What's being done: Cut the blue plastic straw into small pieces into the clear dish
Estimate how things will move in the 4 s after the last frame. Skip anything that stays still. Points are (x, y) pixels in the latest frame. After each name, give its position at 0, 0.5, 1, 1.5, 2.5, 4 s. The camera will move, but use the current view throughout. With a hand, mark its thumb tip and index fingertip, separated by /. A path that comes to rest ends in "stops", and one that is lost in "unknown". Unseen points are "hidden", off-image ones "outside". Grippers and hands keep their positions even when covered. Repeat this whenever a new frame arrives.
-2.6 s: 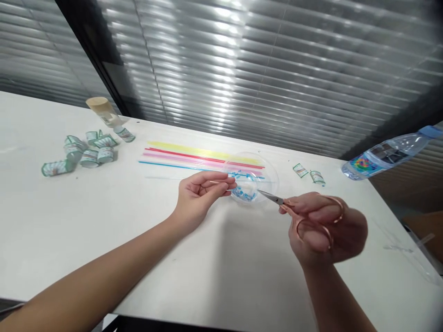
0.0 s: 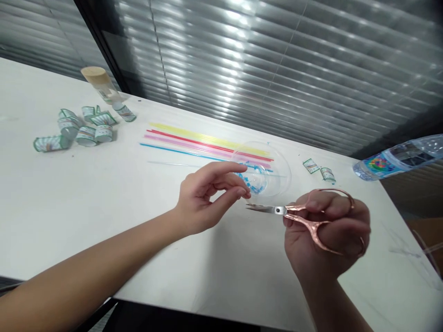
rose-gold scissors: (299, 215) (292, 207) stops
left hand: (247, 194)/(246, 171) (249, 187)/(247, 168) (248, 186)/(246, 170) (248, 189)/(245, 174) (249, 190)/(248, 177) (249, 196)/(247, 182)
right hand: (358, 223)/(327, 218) (324, 182)/(300, 199) (365, 191)/(311, 201) (359, 190)/(312, 202) stops

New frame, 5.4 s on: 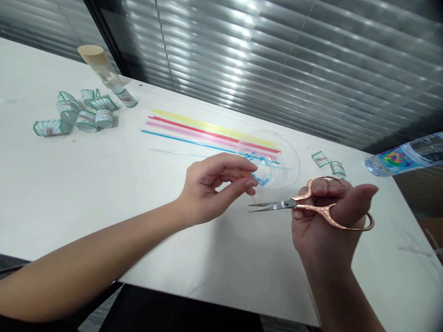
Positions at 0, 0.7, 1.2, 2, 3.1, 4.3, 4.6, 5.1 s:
rose-gold scissors: (306, 203) (305, 206) (303, 206) (312, 214) (307, 207) (314, 214) (320, 214) (318, 211)
short pale translucent straw piece: (254, 199) (255, 202) (256, 202) (254, 197) (262, 199) (260, 193) (259, 193) (260, 197)
left hand: (255, 185)/(255, 174) (258, 189)/(260, 177) (260, 190)/(260, 178) (256, 182)/(251, 168) (259, 194)/(251, 188) (255, 179)/(246, 163) (254, 177)/(242, 163) (259, 187)/(247, 182)
right hand: (382, 179)/(325, 198) (374, 182)/(328, 206) (367, 179)/(326, 207) outside/(344, 214) outside/(343, 210) outside/(343, 202) outside/(356, 208) outside/(356, 214)

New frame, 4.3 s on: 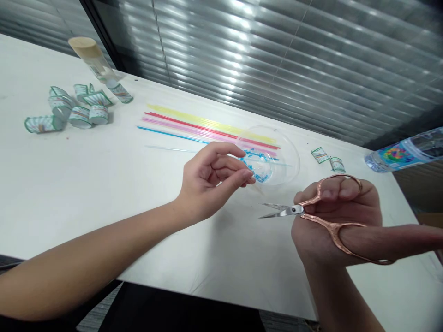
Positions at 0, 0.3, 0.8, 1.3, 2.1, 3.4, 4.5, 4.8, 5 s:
rose-gold scissors: (313, 211) (319, 211) (317, 208) (309, 207) (308, 206) (305, 207) (313, 208) (308, 206) (306, 205)
short pale translucent straw piece: (258, 190) (256, 190) (258, 195) (263, 197) stops
left hand: (253, 176)/(244, 159) (252, 174)/(240, 159) (257, 184)/(245, 179) (259, 192)/(248, 188) (258, 193)/(251, 190) (262, 195)/(253, 196) (258, 190)/(253, 187) (260, 195)/(256, 192) (260, 195)/(255, 191)
right hand: outside/(342, 199) outside/(356, 205) outside/(356, 211) outside/(346, 212) outside/(346, 212) (421, 226)/(339, 214) outside/(353, 210) outside/(345, 214) outside/(342, 212)

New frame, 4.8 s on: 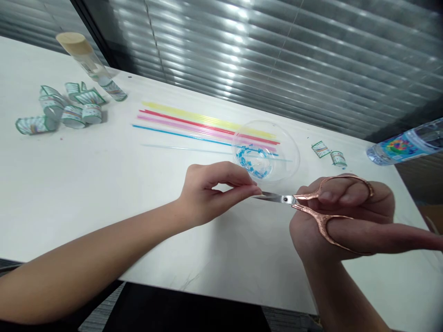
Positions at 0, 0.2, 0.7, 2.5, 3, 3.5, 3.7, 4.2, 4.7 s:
rose-gold scissors: (307, 203) (306, 202) (309, 191) (300, 105) (280, 111) (283, 112) stops
short pale translucent straw piece: (264, 195) (264, 194) (258, 191) hidden hidden (242, 142) stops
left hand: (258, 193)/(254, 190) (258, 193)/(253, 188) (254, 185)/(256, 175) unknown
right hand: outside/(347, 211) outside/(343, 208) (410, 158)/(336, 182) outside/(312, 78) (291, 36)/(286, 98) (300, 29)/(287, 96) (302, 29)/(286, 96) (307, 23)/(289, 99) (311, 21)/(291, 97)

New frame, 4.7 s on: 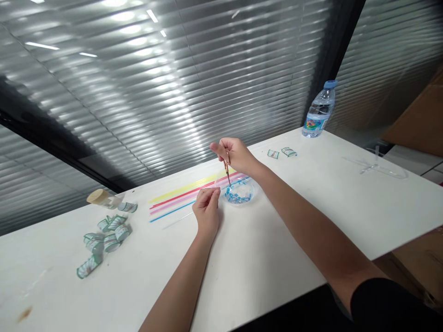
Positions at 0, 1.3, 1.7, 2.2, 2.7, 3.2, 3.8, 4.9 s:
rose-gold scissors: (226, 166) (231, 159) (246, 147) (263, 135) (274, 131) (274, 131) (257, 140) (244, 147)
short pale translucent straw piece: (223, 186) (215, 193) hidden hidden hidden hidden hidden hidden
left hand: (218, 191)/(219, 190) (211, 197)/(213, 199) (236, 268)/(251, 265) (251, 280)/(258, 269) (255, 268)/(258, 268) (231, 191)/(230, 192) (227, 188)/(227, 187) (197, 180)/(195, 181)
right hand: (209, 145)/(226, 157) (215, 134)/(230, 150) (232, 110)/(249, 135) (252, 92)/(268, 121) (269, 80)/(277, 117) (266, 81)/(278, 118) (240, 106)/(261, 126) (241, 107)/(250, 135)

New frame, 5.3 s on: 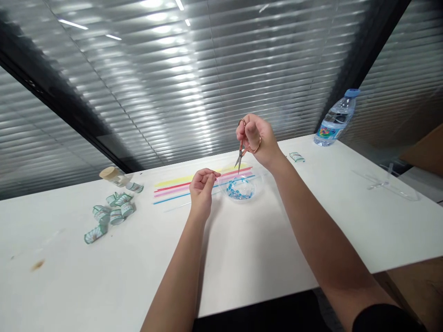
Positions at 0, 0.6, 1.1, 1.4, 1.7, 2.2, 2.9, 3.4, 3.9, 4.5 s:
left hand: (215, 174)/(213, 173) (220, 176)/(217, 176) (221, 176)/(219, 176) (221, 176)/(219, 176) (222, 176)/(219, 177) (222, 176)/(220, 176) (223, 177)/(221, 176) (223, 177)/(221, 175) (223, 177)/(224, 177) (222, 176)/(222, 179)
right hand: (246, 121)/(245, 135) (235, 128)/(243, 140) (233, 130)/(243, 140) (233, 128)/(243, 139) (233, 128)/(243, 139) (231, 132)/(242, 140) (228, 134)/(239, 144) (228, 135)/(240, 144) (225, 135)/(240, 145) (228, 131)/(240, 139)

